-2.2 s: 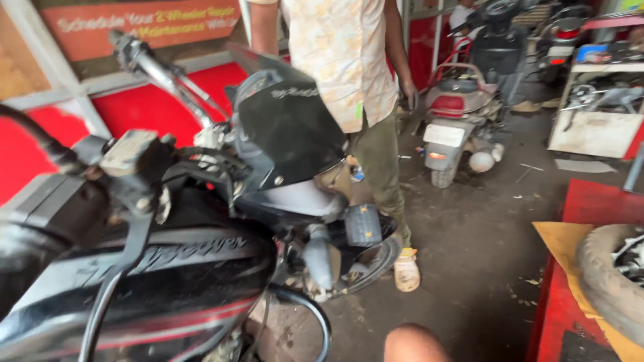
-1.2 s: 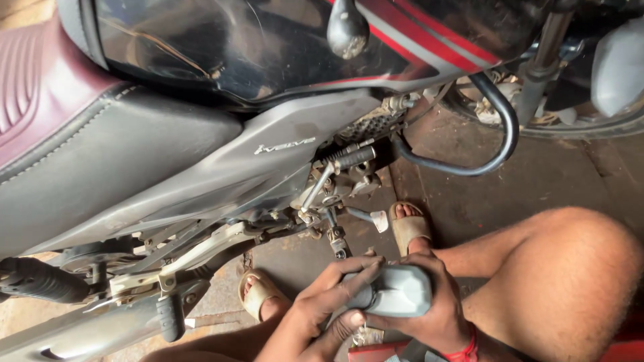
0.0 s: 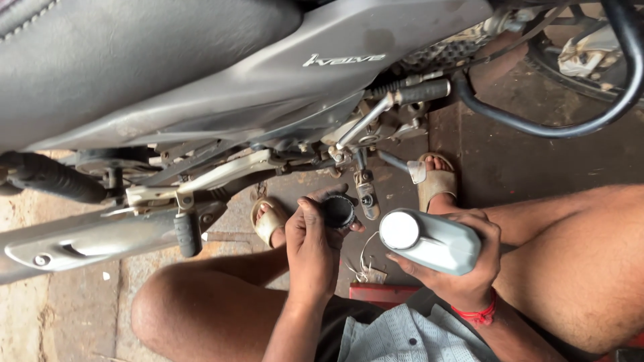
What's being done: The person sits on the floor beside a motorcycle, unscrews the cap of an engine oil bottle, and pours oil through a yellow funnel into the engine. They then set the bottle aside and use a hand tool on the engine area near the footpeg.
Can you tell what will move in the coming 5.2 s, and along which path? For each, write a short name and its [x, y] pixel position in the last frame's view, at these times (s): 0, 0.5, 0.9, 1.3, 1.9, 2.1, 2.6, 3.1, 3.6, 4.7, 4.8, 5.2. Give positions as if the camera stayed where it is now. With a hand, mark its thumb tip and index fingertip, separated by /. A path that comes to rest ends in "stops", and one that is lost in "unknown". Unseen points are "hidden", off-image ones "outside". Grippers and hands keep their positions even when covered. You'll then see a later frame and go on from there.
grey engine oil bottle: [437, 242] [427, 251] [418, 261] [416, 262] [426, 260] [425, 259] [419, 264] [420, 284] [382, 270] [342, 265] [343, 267] [348, 268]
dark round bottle cap: [337, 210] [342, 233] [342, 227] [341, 229] [345, 240] [351, 234] [368, 216] stops
left hand: [301, 200]/[340, 189] [349, 245]/[342, 209] [406, 277]/[381, 239] [376, 251]/[381, 235] [355, 231]/[361, 217] [364, 237]/[368, 224] [401, 313]/[397, 229] [409, 308]/[395, 261] [353, 242]/[346, 221] [311, 235]/[341, 230] [309, 232]/[338, 229] [314, 227]/[348, 223]
right hand: [395, 258]/[457, 219] [390, 265]/[446, 228] [389, 280]/[439, 234] [391, 280]/[435, 236] [395, 280]/[444, 236] [395, 283]/[444, 236] [392, 289]/[435, 241] [400, 311]/[442, 256] [372, 285]/[405, 254] [311, 289]/[313, 260] [315, 288]/[322, 264] [316, 310]/[338, 263]

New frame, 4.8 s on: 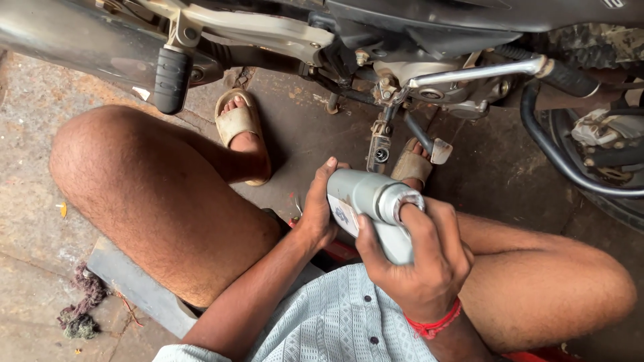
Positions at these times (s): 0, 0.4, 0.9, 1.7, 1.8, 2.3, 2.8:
grey engine oil bottle: [370, 211] [383, 215] [396, 243] [402, 245] [401, 244] [407, 240] [406, 229]
left hand: [331, 159]/[354, 172] [338, 157]/[368, 173] [367, 171]/[398, 198] [373, 171]/[398, 193] [373, 170]/[400, 196] [378, 170]/[396, 198] [376, 172]/[401, 198]
right hand: [358, 219]/[398, 197] [382, 242]/[439, 204] [441, 229]/[404, 208] [445, 225]/[415, 214] [443, 225]/[415, 217] [450, 226]/[436, 225] [460, 227]/[468, 216]

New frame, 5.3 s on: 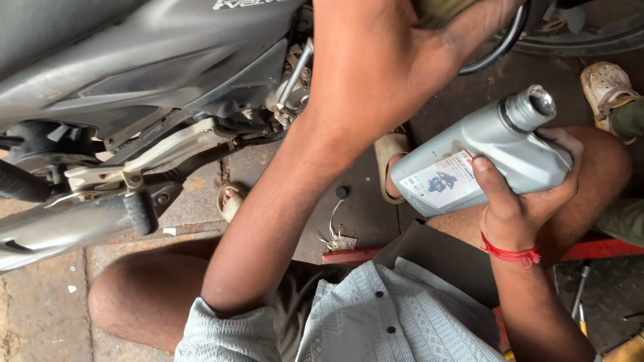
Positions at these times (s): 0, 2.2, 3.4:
grey engine oil bottle: [483, 161] [554, 144] [602, 106]
yellow funnel: [443, 10] hidden [469, 9]
right hand: [483, 163]/[536, 136] [556, 152]/[624, 114] [593, 91]/[611, 9]

